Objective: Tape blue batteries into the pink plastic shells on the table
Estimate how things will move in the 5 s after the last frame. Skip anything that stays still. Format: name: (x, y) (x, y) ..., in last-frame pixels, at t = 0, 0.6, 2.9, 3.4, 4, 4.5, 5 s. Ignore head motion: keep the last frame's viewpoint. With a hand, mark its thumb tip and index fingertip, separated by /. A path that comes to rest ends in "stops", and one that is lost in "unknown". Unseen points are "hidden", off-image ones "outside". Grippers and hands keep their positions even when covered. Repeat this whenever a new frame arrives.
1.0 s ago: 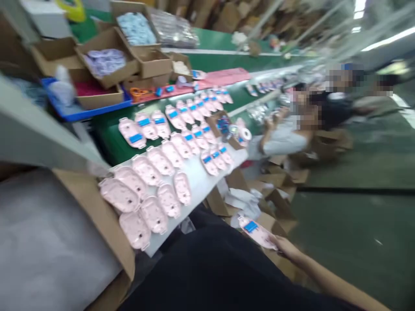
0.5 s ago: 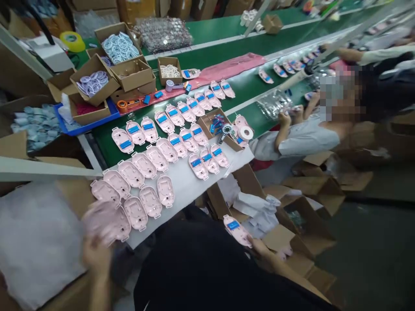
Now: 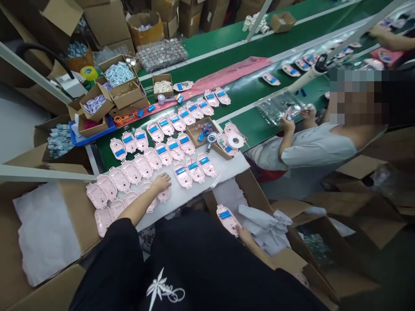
pink shell with blue battery: hidden (208, 198) (123, 152) stops
white foam sheet: (47, 232) (47, 232) (48, 235) (51, 278) outside hidden hidden
pink plastic shell: hidden hidden hidden (78, 240) (67, 243) (167, 191) (173, 183)
pink plastic shell: hidden hidden hidden hidden (46, 257) (50, 252) (135, 204)
left hand: (168, 183)/(170, 184) (168, 198)/(161, 189) (76, 253)/(60, 251) unknown

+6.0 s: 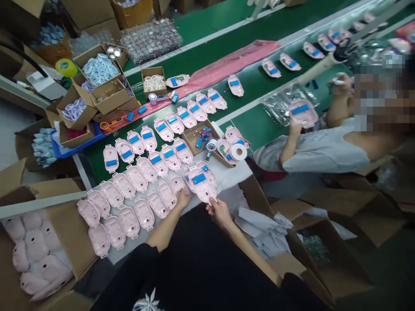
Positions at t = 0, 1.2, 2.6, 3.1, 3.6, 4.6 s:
pink plastic shell: hidden (183, 190) (174, 187) (174, 187) (179, 184) (181, 191)
pink shell with blue battery: (202, 185) (217, 181) (144, 167) (110, 160) (114, 154) (114, 154)
pink shell with blue battery: (205, 170) (205, 170) (98, 179) (100, 169) (102, 164) (102, 164)
right hand: (210, 197)/(208, 207) (225, 200)/(225, 204) (141, 172)/(151, 177) (101, 167)/(108, 171) (177, 196)/(180, 187) (175, 206)/(176, 198)

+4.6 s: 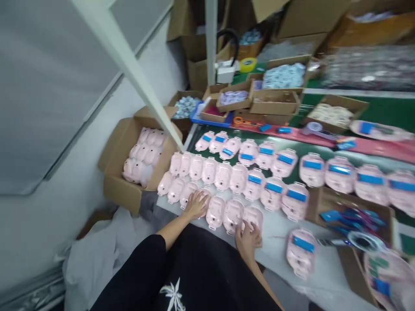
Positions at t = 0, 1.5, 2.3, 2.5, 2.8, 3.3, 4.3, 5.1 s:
pink shell with blue battery: (302, 251) (302, 251) (302, 251) (301, 239) (307, 255) (232, 220) (209, 133) (221, 134)
pink plastic shell: hidden (153, 172) outside outside (305, 278) (295, 233) (299, 235) (299, 235)
white tape roll: (412, 292) (412, 292) (412, 292) (412, 292) (412, 292) (412, 292) (412, 292) (393, 225)
right hand: (236, 225)/(240, 220) (156, 180)/(159, 169) outside outside (317, 295)/(314, 276) (302, 253)/(301, 240) (266, 297)/(264, 300) outside/(408, 236)

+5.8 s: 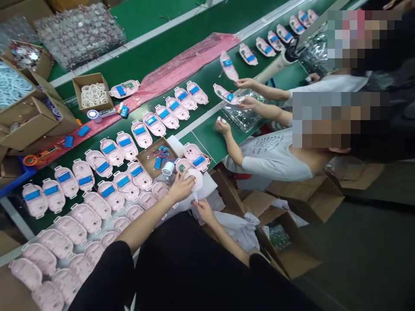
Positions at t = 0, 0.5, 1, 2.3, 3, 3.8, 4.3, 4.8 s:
white tape roll: (193, 180) (155, 221) (138, 221) (149, 228) (148, 226) (125, 244) (128, 240) (109, 221)
blue battery: hidden hidden hidden (141, 232) (143, 231) (147, 208) (144, 213) (145, 211)
left hand: (190, 189)/(195, 182) (149, 230)/(151, 226) (128, 251)/(128, 241) (134, 251)/(144, 240) (135, 254)/(145, 243) (120, 268)/(123, 256) (124, 261)/(121, 252) (110, 239)/(106, 230)
right hand: (192, 202)/(190, 206) (148, 168)/(150, 167) unknown

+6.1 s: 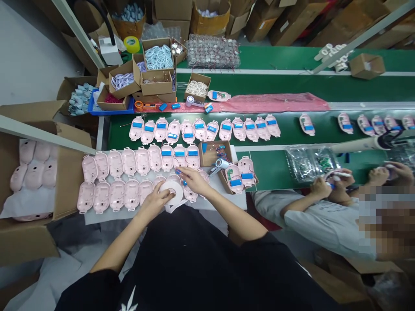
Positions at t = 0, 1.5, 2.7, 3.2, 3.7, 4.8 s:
white tape roll: (171, 193) (176, 179) (198, 180) (167, 158) (167, 183) (163, 208)
blue battery: (181, 177) (200, 179) hidden (201, 178) stops
left hand: (162, 199)/(174, 194) (171, 192)/(178, 180) (196, 190)/(199, 185) (171, 167)/(172, 162) (166, 193)/(172, 185) (153, 216)/(165, 211)
right hand: (177, 175)/(171, 170) (204, 181)/(196, 177) (205, 177)/(206, 180) (197, 179)/(195, 181) unknown

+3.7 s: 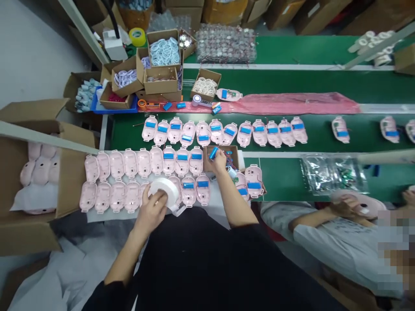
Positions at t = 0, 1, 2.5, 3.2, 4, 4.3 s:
white tape roll: (163, 194) (160, 216) (135, 167) (164, 191) (157, 216) (147, 216)
blue battery: hidden (185, 164) (172, 185) stops
blue battery: hidden hidden hidden (229, 159) (164, 202) (165, 169)
left hand: (162, 203)/(168, 196) (149, 224)/(162, 220) (143, 179)/(141, 172) (154, 202)/(166, 195) (146, 222)/(159, 220) (139, 227)/(149, 222)

